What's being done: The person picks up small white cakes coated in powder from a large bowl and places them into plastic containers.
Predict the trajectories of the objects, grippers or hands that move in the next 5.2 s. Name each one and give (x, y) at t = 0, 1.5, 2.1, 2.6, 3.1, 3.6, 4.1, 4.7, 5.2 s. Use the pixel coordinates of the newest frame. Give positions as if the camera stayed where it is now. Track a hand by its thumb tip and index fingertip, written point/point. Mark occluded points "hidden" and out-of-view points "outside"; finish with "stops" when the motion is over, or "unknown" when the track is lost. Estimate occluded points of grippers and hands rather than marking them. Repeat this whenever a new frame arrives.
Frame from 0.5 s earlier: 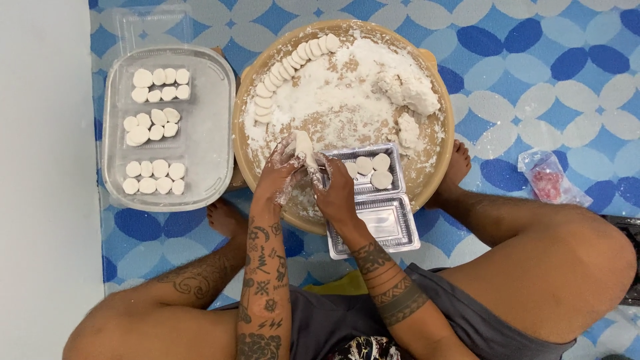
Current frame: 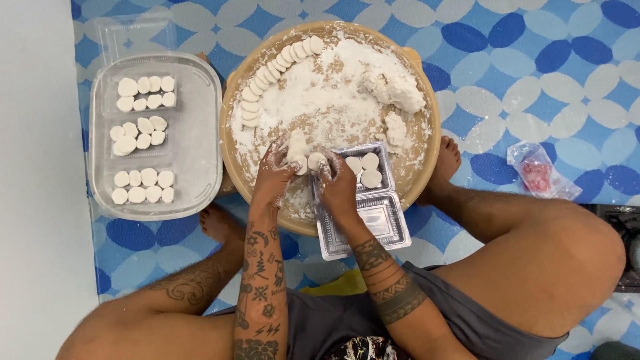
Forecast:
bunch of powdered white cakes: (297, 152) (266, 146) stops
small round white cake: (317, 161) (354, 177) (351, 181) (353, 181) (353, 181) hidden hidden hidden hidden
small round white cake: hidden hidden (253, 151) (341, 155) (354, 156) (338, 168) (339, 169) (336, 185) (337, 186)
left hand: (290, 169)/(277, 146) (261, 165)/(252, 159) (267, 150)/(258, 142) (336, 156)/(333, 144) (344, 161)/(342, 160) (325, 173)/(326, 170) (330, 174)/(336, 169) (249, 160)/(249, 148) (255, 168)/(245, 149)
right hand: (324, 162)/(324, 153) (355, 182)/(356, 172) (358, 176)/(359, 167) (351, 159)/(348, 152) (363, 164)/(365, 145) (350, 180)/(349, 180) (350, 174)/(347, 167) (341, 185)/(342, 182) (344, 185)/(344, 178)

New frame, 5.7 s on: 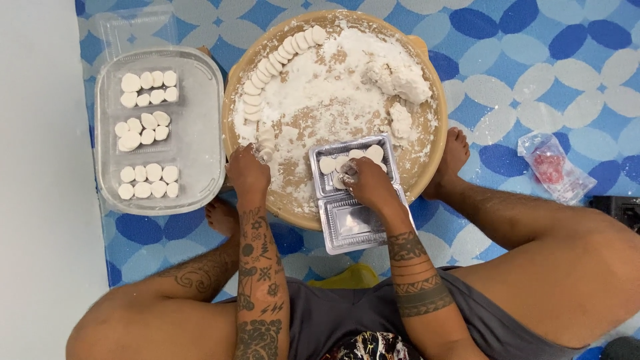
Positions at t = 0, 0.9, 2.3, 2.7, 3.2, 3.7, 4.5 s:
small round white cake: hidden (268, 146) (345, 159) (323, 180) stops
left hand: (256, 165)/(252, 148) (279, 150)/(274, 147) (332, 170)/(331, 151) (311, 169)/(310, 156) (311, 168)/(310, 159) (309, 164)/(305, 147) (320, 154)/(312, 137)
right hand: (345, 180)/(347, 173) (344, 173)/(346, 163) (350, 165)/(346, 162) (327, 182)/(331, 177) (337, 182)/(335, 176) (343, 173)/(347, 158) (385, 155)/(397, 148)

